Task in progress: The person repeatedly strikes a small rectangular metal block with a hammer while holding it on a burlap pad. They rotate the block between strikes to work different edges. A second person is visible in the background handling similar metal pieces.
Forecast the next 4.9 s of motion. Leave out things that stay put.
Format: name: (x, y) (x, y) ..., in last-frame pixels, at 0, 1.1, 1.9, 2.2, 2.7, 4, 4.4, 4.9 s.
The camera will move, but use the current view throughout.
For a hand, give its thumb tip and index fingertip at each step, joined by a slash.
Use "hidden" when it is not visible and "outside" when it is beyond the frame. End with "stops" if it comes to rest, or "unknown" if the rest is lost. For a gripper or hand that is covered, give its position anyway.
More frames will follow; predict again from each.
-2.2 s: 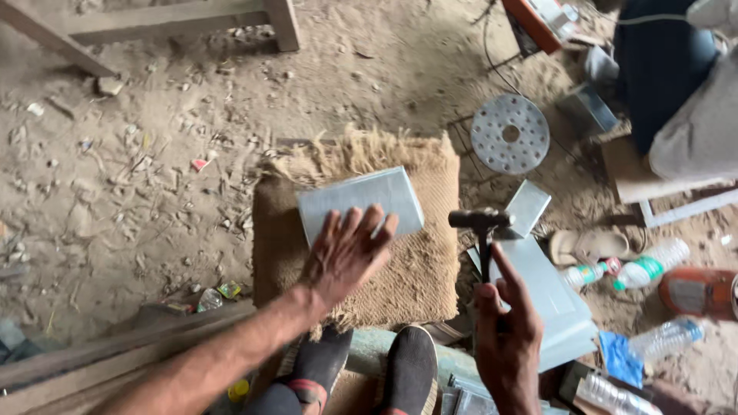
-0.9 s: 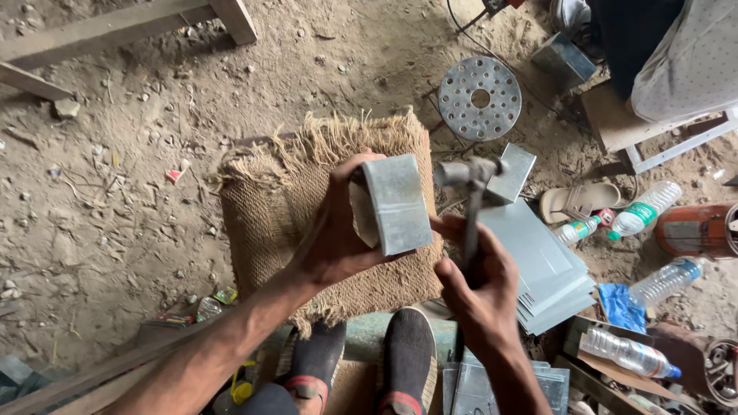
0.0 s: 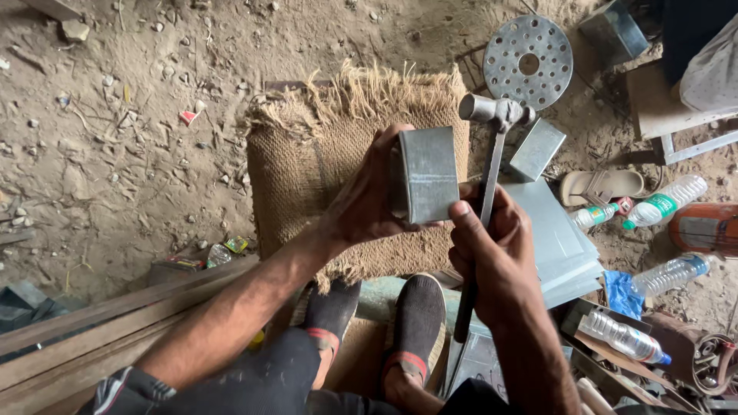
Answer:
rectangular sheet-metal box: (424, 175) (430, 202) (425, 196) (420, 209) (431, 201) (377, 147) (413, 124) (422, 144)
ball-peen hammer: (490, 184) (489, 209) (504, 253) (609, 275) (573, 279) (480, 173) (514, 223) (508, 236)
left hand: (443, 241)/(418, 142) (461, 184)/(436, 155) (454, 178)/(426, 158) (446, 227)/(417, 156) (433, 266)/(434, 203) (375, 112)/(373, 82) (371, 109)/(375, 90) (374, 142)/(400, 101)
right hand: (460, 211)/(458, 202) (454, 226)/(456, 225) (524, 285)/(533, 254) (579, 303)/(589, 269) (554, 304)/(578, 277) (480, 206)/(481, 175) (517, 254)/(515, 233) (504, 262)/(504, 243)

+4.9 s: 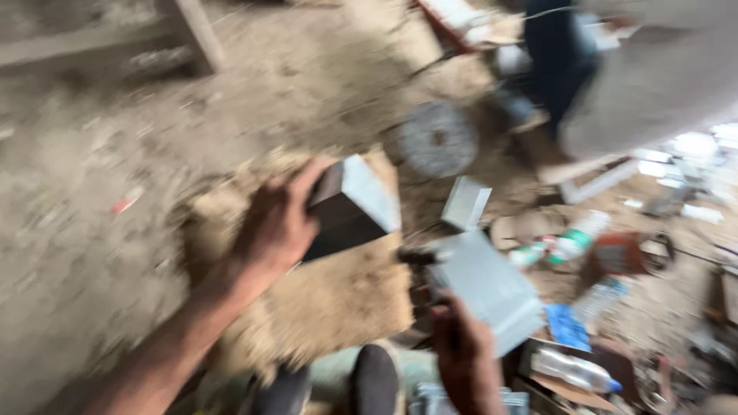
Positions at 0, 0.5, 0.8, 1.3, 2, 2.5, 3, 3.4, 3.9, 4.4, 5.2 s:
rectangular sheet-metal box: (349, 207) (301, 239) (303, 237) (326, 215) (343, 210) (349, 205) (354, 206) (358, 199) (306, 212) (299, 213) (305, 204)
ball-peen hammer: (438, 282) (374, 275) (366, 303) (410, 304) (495, 256) (449, 227) (535, 280) (460, 270) (461, 256) (394, 224) (442, 231)
left hand: (304, 210)/(324, 172) (303, 203)/(304, 199) (308, 199)/(305, 200) (320, 197)/(321, 183) (325, 202)/(322, 188) (327, 202)/(323, 188) (327, 203)/(324, 185) (323, 206)/(325, 181) (317, 209)/(328, 187) (315, 213)/(326, 184) (321, 224)/(325, 185)
right hand: (438, 307)/(435, 290) (381, 302)/(389, 285) (373, 322)/(379, 316) (416, 320)/(414, 322) (492, 276)/(481, 278) (450, 261)/(444, 265) (487, 302)/(478, 298) (443, 288)/(441, 290) (467, 278)/(457, 294) (406, 243)/(407, 261) (430, 259)/(424, 271)

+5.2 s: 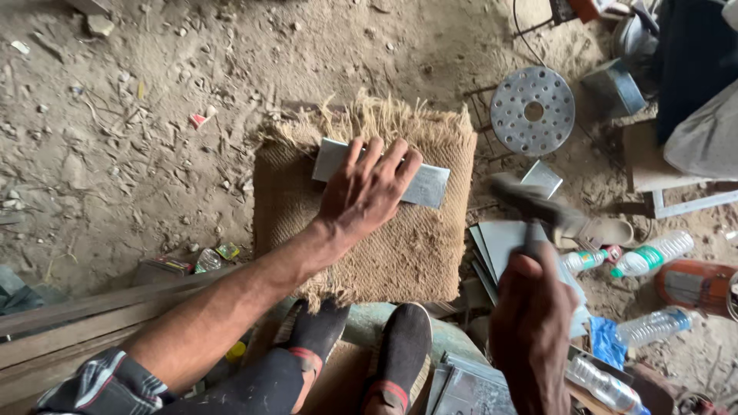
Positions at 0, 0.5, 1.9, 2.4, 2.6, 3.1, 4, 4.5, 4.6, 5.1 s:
rectangular sheet-metal box: (382, 173) (387, 180) (405, 179) (405, 188) (404, 188) (406, 190) (422, 207) (425, 204) (422, 212) (426, 220)
ball-peen hammer: (533, 233) (529, 261) (537, 256) (567, 305) (493, 240) (481, 287) (440, 302) (470, 311) (468, 313) (471, 322)
left hand: (392, 196)/(407, 158) (393, 183)/(421, 152) (418, 167)/(436, 146) (420, 172)/(439, 151) (419, 174)/(438, 153) (421, 175)/(441, 154) (427, 234)/(432, 151) (405, 265)/(407, 152) (405, 271)/(408, 156) (412, 272)/(417, 168)
right hand: (513, 259)/(500, 269) (518, 282)/(502, 297) (498, 270)/(495, 266) (535, 297)/(518, 292) (479, 252)/(472, 249) (467, 277)/(472, 272) (436, 317)/(443, 296) (470, 324)/(460, 315) (471, 324)/(458, 316) (469, 336)/(464, 327)

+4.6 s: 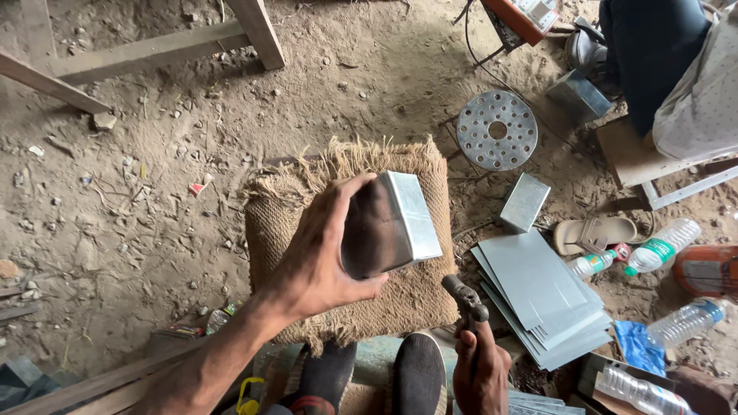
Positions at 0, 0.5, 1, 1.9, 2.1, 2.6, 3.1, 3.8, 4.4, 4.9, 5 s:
rectangular sheet-metal box: (390, 225) (389, 232) (342, 239) (337, 226) (341, 228) (342, 225) (354, 260) (344, 271) (352, 252) (352, 237) (352, 236)
ball-peen hammer: (468, 317) (473, 326) (468, 282) (475, 199) (429, 227) (420, 230) (469, 290) (471, 286) (454, 289) (544, 274) (536, 274)
left hand: (386, 284)/(364, 177) (391, 283)/(365, 186) (363, 247)/(378, 201) (358, 218)/(358, 191) (362, 214)/(362, 192) (361, 211)/(363, 191) (364, 291)/(354, 215) (375, 288)/(362, 238) (376, 263)/(368, 237) (386, 245)/(367, 215) (385, 247)/(368, 214)
right hand: (471, 328)/(460, 322) (473, 341)/(468, 332) (471, 315)/(474, 265) (479, 247)/(479, 211) (438, 247)/(429, 212) (437, 251)/(437, 208) (470, 309)/(479, 276) (472, 309)/(481, 273) (458, 308)/(463, 274) (531, 303)/(554, 262) (499, 293)/(513, 253)

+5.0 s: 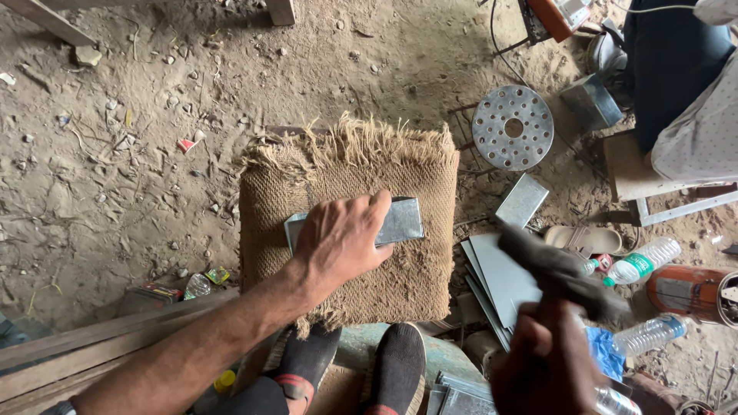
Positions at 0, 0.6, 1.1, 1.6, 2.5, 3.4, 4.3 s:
rectangular sheet-metal box: (354, 226) (356, 219) (350, 218) (351, 203) (347, 205) (356, 212) (361, 202)
ball-peen hammer: (558, 300) (446, 220) (425, 207) (446, 167) (465, 283) (503, 283) (453, 258)
left hand: (387, 242)/(373, 205) (394, 229)/(376, 166) (381, 223)/(368, 163) (383, 226)/(365, 162) (359, 234)/(364, 240) (371, 240)/(362, 241) (376, 218)/(368, 224)
right hand: (514, 313)/(536, 274) (452, 252)/(455, 207) (439, 243)/(431, 206) (463, 229)/(461, 175) (480, 314)/(483, 268) (487, 329)/(499, 298) (465, 287)/(461, 251)

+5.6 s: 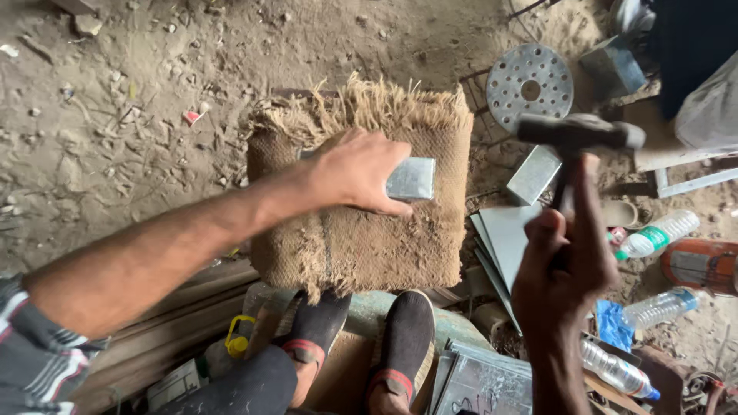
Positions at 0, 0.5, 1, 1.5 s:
rectangular sheet-metal box: (375, 176) (403, 198) (444, 130) (455, 122)
ball-peen hammer: (568, 179) (566, 248) (564, 227) (538, 195)
left hand: (403, 214)/(388, 176) (398, 251)/(401, 157) (463, 188)/(430, 104) (464, 183)/(423, 97)
right hand: (545, 214)/(575, 169) (557, 275)/(590, 237) (564, 268)/(584, 224) (528, 248)/(537, 191)

